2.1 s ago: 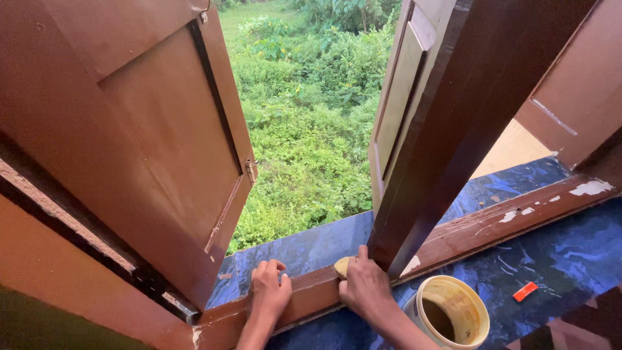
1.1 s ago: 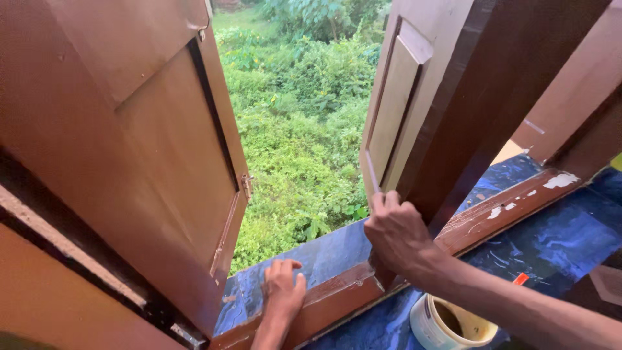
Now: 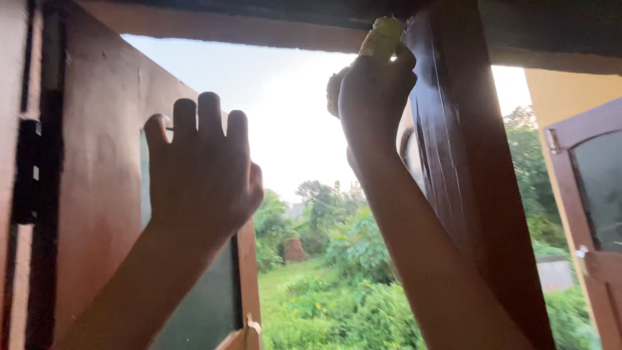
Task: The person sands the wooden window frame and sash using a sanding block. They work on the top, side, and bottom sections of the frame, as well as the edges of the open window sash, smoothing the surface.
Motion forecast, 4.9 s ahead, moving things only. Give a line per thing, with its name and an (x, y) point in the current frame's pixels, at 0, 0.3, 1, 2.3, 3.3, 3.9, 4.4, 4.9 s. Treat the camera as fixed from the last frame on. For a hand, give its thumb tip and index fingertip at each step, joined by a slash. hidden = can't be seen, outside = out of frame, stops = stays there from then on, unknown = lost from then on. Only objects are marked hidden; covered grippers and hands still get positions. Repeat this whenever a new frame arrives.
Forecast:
yellowish sanding sponge: (379, 47) (325, 47) outside outside outside outside outside outside
left hand: (245, 147)/(228, 130) (143, 145)/(133, 101) outside (239, 43)/outside (354, 41)/outside (386, 26)/outside (328, 46)/outside (355, 69)/outside
right hand: (367, 50)/(386, 33) (309, 35)/(327, 40) (4, 32)/outside outside (422, 8)/outside (377, 11)/outside (438, 7)/outside (442, 6)/outside

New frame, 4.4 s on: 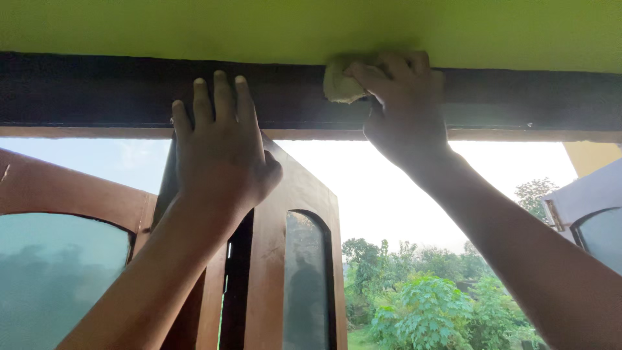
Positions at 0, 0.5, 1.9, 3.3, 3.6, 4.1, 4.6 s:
yellowish sanding sponge: (346, 79) (355, 85) (437, 83) (470, 74) (547, 72) (619, 64) outside
left hand: (257, 151)/(235, 77) (287, 171)/(267, 86) (262, 155)/(256, 81) (429, 149)/(424, 73) (517, 151)/(515, 73) (593, 150)/(612, 74) (593, 141)/outside
right hand: (378, 103)/(354, 74) (377, 104)/(359, 78) (467, 106)/(446, 80) (506, 90)/(486, 67) (586, 88)/(561, 64) outside outside

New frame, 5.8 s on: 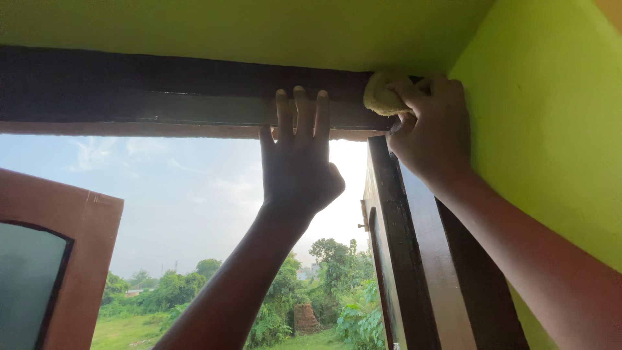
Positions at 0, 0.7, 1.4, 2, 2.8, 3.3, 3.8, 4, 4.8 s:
yellowish sanding sponge: (386, 93) (394, 138) (420, 171) (440, 211) (480, 291) outside outside outside outside
left hand: (316, 161)/(316, 92) (394, 216)/(383, 142) (404, 210)/(404, 159) (415, 252)/(433, 200) (465, 331)/(467, 283) outside/(487, 349) outside outside outside
right hand: (405, 117)/(395, 88) (411, 161)/(395, 137) (430, 190)/(409, 167) (448, 223)/(432, 213) (486, 313)/(468, 285) outside outside outside outside

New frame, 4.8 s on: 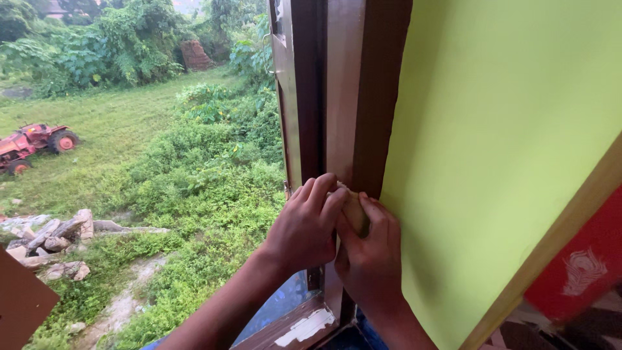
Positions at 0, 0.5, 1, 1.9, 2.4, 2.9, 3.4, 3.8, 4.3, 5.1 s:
yellowish sanding sponge: (353, 209) (347, 251) (323, 277) outside (205, 343) outside outside outside outside outside
left hand: (334, 227)/(344, 191) (325, 264)/(339, 233) (294, 306)/(309, 275) outside outside outside outside outside outside outside
right hand: (347, 236)/(336, 209) (343, 268)/(329, 247) (329, 301)/(315, 279) outside outside/(208, 338) outside outside outside outside outside

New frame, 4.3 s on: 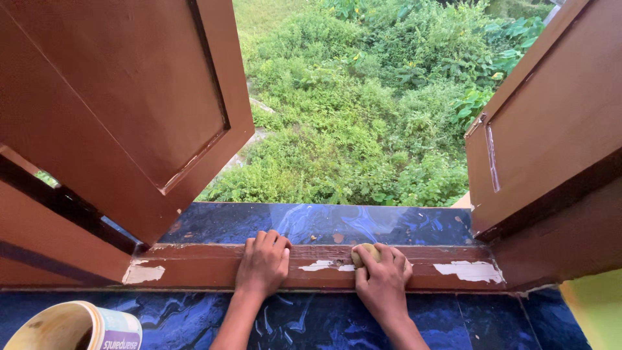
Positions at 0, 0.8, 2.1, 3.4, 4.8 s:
yellowish sanding sponge: (364, 255) (308, 253) (398, 251) (408, 257) (250, 262)
left hand: (287, 250)/(287, 248) (276, 243)/(279, 242) (317, 242)/(315, 233) (250, 245)/(254, 234) (223, 244)/(232, 234)
right hand: (361, 267)/(357, 249) (302, 253)/(309, 251) (393, 252)/(399, 248) (398, 260)/(414, 246) (245, 266)/(253, 254)

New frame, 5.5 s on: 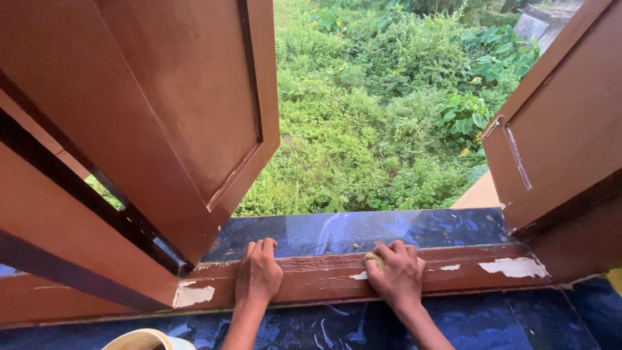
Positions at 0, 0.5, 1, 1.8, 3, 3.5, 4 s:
yellowish sanding sponge: (375, 261) (376, 262) (377, 262) (380, 263) (384, 265) (389, 262) (431, 248)
left hand: (266, 254)/(273, 244) (267, 254)/(274, 243) (269, 255)/(275, 246) (271, 254)/(277, 246) (277, 254)/(282, 246) (333, 243)/(335, 238) (352, 243)/(356, 240)
right hand: (371, 259)/(375, 254) (372, 263)/(376, 252) (370, 264)/(376, 253) (371, 266)/(379, 252) (376, 267)/(384, 254) (382, 265)/(389, 249) (430, 249)/(432, 242)

